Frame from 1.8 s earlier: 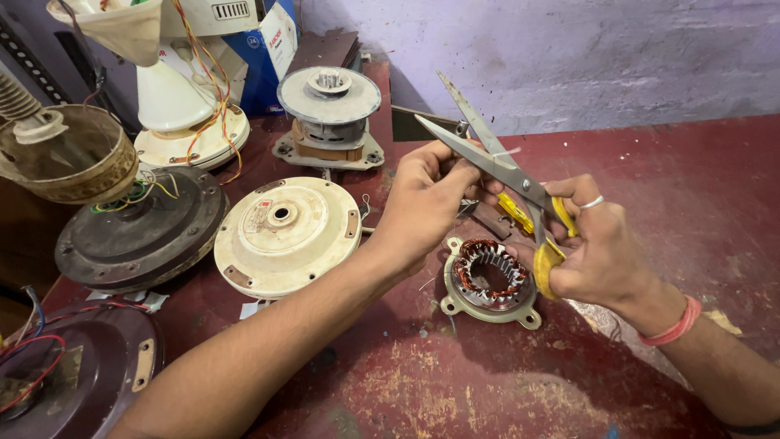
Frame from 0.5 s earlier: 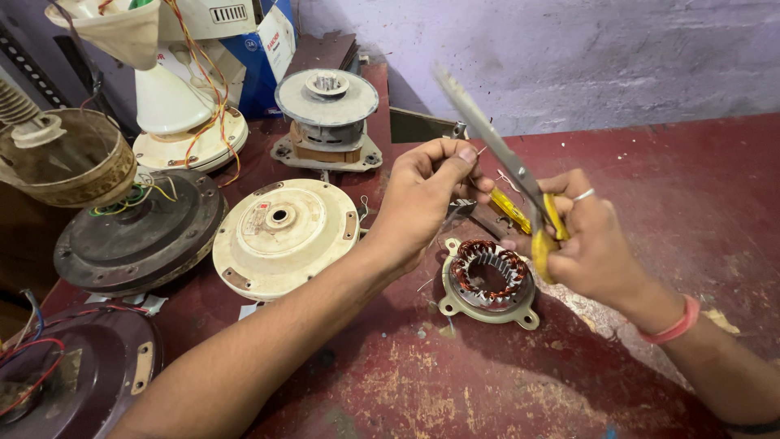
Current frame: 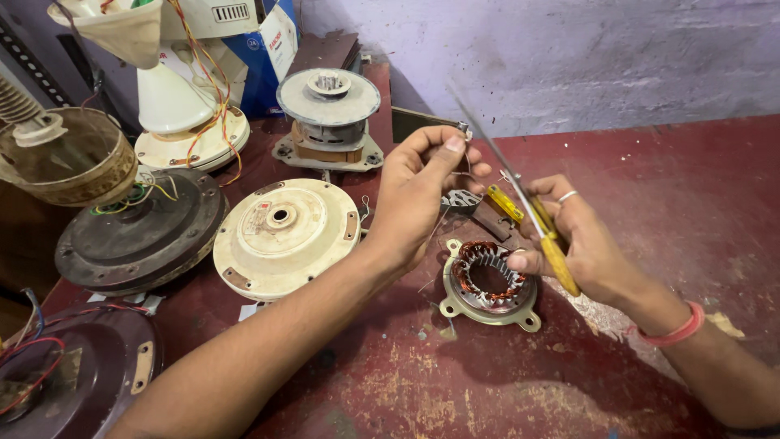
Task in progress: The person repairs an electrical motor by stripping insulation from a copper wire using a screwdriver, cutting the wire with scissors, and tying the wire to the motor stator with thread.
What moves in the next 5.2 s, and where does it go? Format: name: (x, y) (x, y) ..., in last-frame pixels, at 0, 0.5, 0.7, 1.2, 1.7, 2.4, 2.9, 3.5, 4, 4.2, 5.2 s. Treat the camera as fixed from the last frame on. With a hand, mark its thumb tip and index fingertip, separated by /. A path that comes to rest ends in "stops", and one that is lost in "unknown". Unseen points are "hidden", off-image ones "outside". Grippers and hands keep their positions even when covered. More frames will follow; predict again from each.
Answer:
yellow-handled scissors: (519, 185) (509, 194) (531, 172) (503, 201) (498, 199) (503, 195) (498, 196) (499, 192) (498, 194) (500, 195) (545, 190)
length of white thread: (461, 174) (462, 141) (456, 140) (409, 109) (427, 116) (471, 145) hidden hidden hidden hidden hidden
left hand: (454, 139)/(467, 142) (454, 137)/(462, 138) (447, 138)/(450, 133) (395, 112)/(393, 99) (412, 124)/(410, 111) (448, 147)/(443, 134) (446, 147)/(416, 155) (447, 155)/(416, 156) (447, 144)/(417, 154) (446, 144)/(415, 154) (421, 126)/(396, 141)
right hand: (509, 263)/(522, 197) (503, 273)/(513, 208) (527, 236)/(525, 190) (516, 279)/(510, 229) (489, 278)/(507, 222) (483, 272)/(510, 219) (480, 272)/(505, 225) (484, 268)/(514, 224) (486, 278)/(506, 218) (484, 279)/(506, 219) (609, 248)/(546, 220)

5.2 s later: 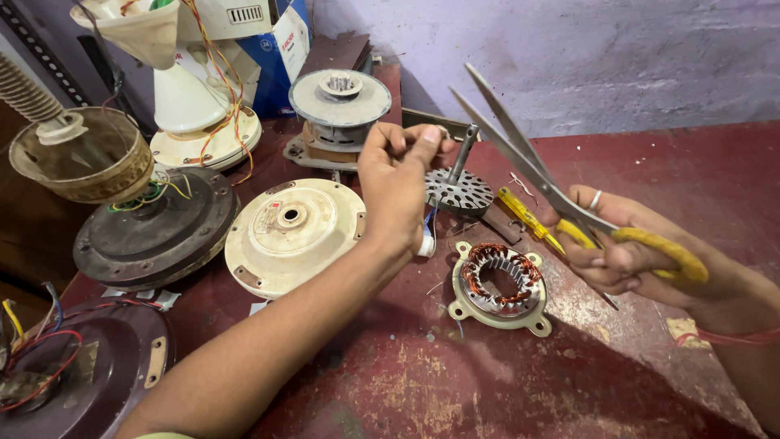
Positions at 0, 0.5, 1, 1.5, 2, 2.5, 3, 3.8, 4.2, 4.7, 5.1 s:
yellow-handled scissors: (555, 195) (534, 223) (503, 214) (513, 219) (516, 219) (504, 219) (502, 216) (505, 201) (635, 149) (645, 203) (646, 226)
length of white thread: hidden hidden hidden hidden hidden hidden hidden hidden (483, 162) (493, 184) (503, 204)
left hand: (430, 130)/(404, 144) (411, 125)/(388, 139) (418, 130)/(397, 140) (408, 126)/(388, 132) (410, 128)/(394, 132) (437, 144)/(410, 145) (444, 145)/(413, 155) (456, 157)/(425, 165) (469, 170)/(461, 161) (484, 188)/(492, 174) (498, 213)/(504, 203)
right hand: (619, 254)/(555, 225) (583, 272)/(534, 246) (517, 282)/(510, 241) (539, 272)/(510, 242) (543, 270)/(511, 240) (491, 288)/(506, 243) (485, 283)/(507, 242) (488, 280)/(512, 237) (597, 195)/(647, 159) (637, 230)/(641, 211) (583, 207)/(584, 179)

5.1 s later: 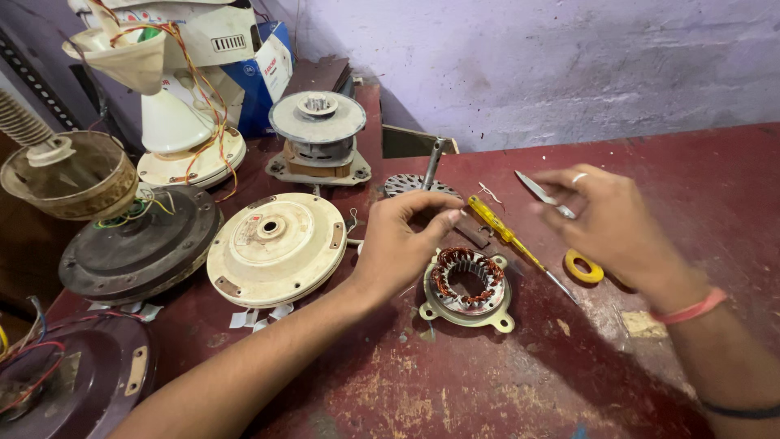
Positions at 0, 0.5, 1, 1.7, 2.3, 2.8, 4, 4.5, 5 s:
white thread spool: (365, 250) (365, 250) (365, 250) (365, 250) (365, 250) (365, 250) (337, 185) (296, 169) (251, 184)
length of white thread: (456, 208) (467, 232) (509, 214) (456, 208) (475, 240) (502, 225) (517, 172) (539, 190) (504, 188)
left hand: (454, 217)/(459, 207) (457, 230)/(466, 215) (459, 224)/(469, 211) (435, 184)/(452, 130) (464, 248)/(492, 170) (461, 252)/(474, 245) (352, 188)/(367, 173) (334, 172)/(327, 177) (290, 152)/(294, 170)
right hand: (534, 209)/(534, 183) (473, 244)/(474, 223) (557, 179)/(551, 176) (486, 224)/(487, 197) (490, 229)/(487, 220) (567, 169)/(568, 182) (733, 131)/(730, 140) unknown

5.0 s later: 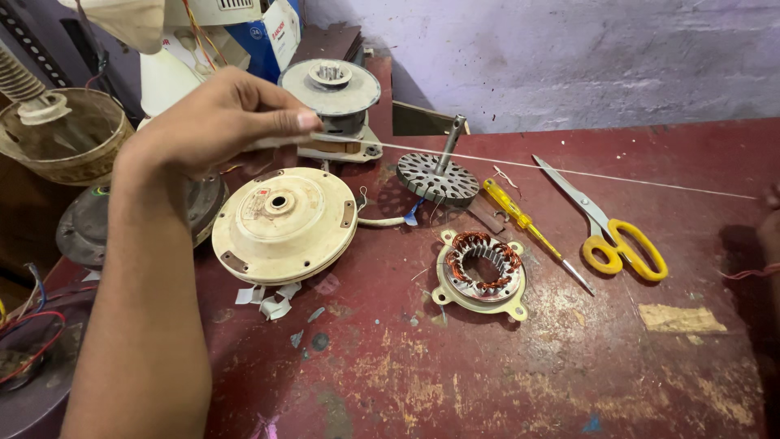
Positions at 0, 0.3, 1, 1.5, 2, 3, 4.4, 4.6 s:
white thread spool: (280, 141) (234, 46) (238, 40) (418, 130) (448, 162) (328, 112) (293, 74) (303, 89)
length of white thread: (536, 167) (499, 155) (501, 192) (538, 184) (565, 170) (543, 152) (553, 203) (544, 201)
left hand: (311, 117)/(313, 137) (258, 28)/(266, 40) (258, 21)/(267, 18) (429, 147)/(444, 105) (467, 171)/(485, 137) (364, 131)/(372, 112) (317, 28)/(316, 43) (346, 61)/(331, 60)

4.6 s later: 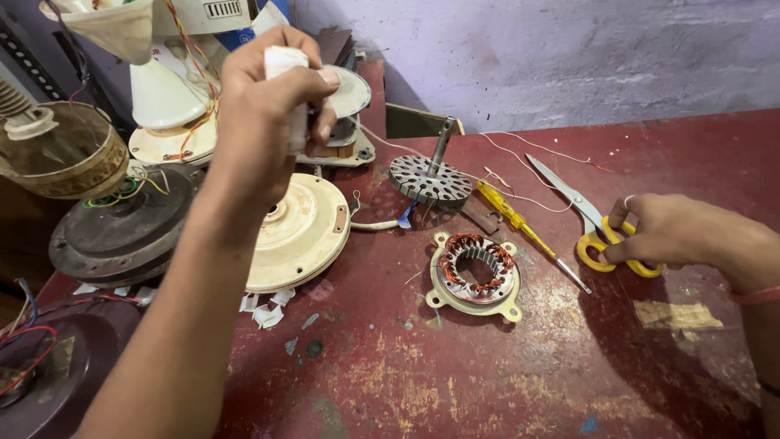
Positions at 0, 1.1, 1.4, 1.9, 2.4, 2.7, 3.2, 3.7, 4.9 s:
yellow-handled scissors: (587, 210) (587, 210) (587, 210) (587, 210) (587, 210) (587, 210) (587, 210) (590, 212) (634, 122)
white thread spool: (288, 98) (470, 219) (506, 197) (450, 142) (479, 202) (481, 223) (412, 180) (360, 147) (359, 144)
length of white thread: (536, 204) (533, 162) (553, 174) (533, 198) (526, 157) (516, 156) (547, 177) (504, 146) (496, 147)
left hand: (332, 68)/(317, 67) (486, 241)/(497, 205) (507, 203)/(531, 161) (454, 144)/(464, 118) (467, 217)/(491, 180) (493, 186)/(502, 170) (455, 193)/(455, 186) (400, 109)/(399, 118) (367, 84)/(372, 88)
right hand: (604, 258)/(623, 223) (539, 226)/(522, 230) (482, 267)/(499, 289) (531, 249)/(518, 255) (487, 271)/(477, 265) (535, 220)/(520, 218) (630, 158)/(618, 160) (607, 254)/(611, 230) (692, 172)/(592, 162)

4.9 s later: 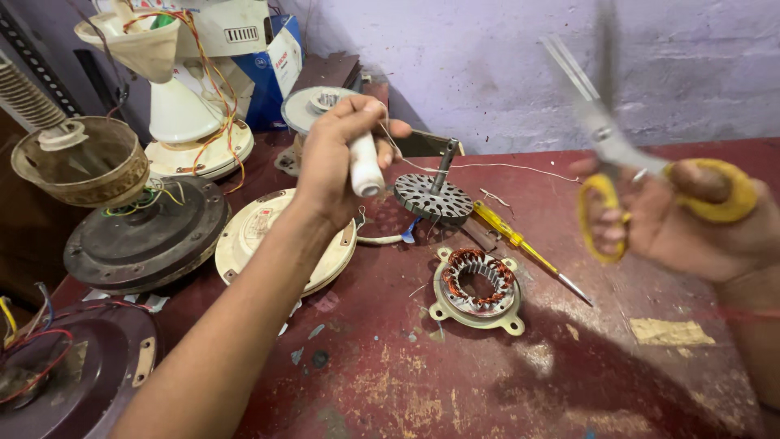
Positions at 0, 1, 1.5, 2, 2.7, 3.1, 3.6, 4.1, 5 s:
yellow-handled scissors: (615, 146) (474, 211) (461, 212) (467, 218) (480, 222) (514, 218) (638, 178) (633, 203) (636, 213)
white thread spool: (364, 161) (375, 179) (383, 194) (391, 227) hidden hidden (335, 180) (274, 139) (461, 326)
left hand: (374, 106)/(379, 110) (389, 120)/(388, 130) (400, 129)/(402, 137) (420, 148)/(425, 159) (433, 187)/(435, 190) (467, 219)/(484, 212) (380, 115)/(386, 119) (269, 20)/(290, 26) (504, 360)/(509, 359)
right hand: (674, 193)/(583, 182) (552, 265)/(467, 248) (502, 287)/(455, 241) (489, 289)/(458, 251) (487, 293)/(473, 265) (493, 276)/(500, 221) (624, 212)/(663, 181) (625, 232)/(648, 225) (447, 305)/(455, 273)

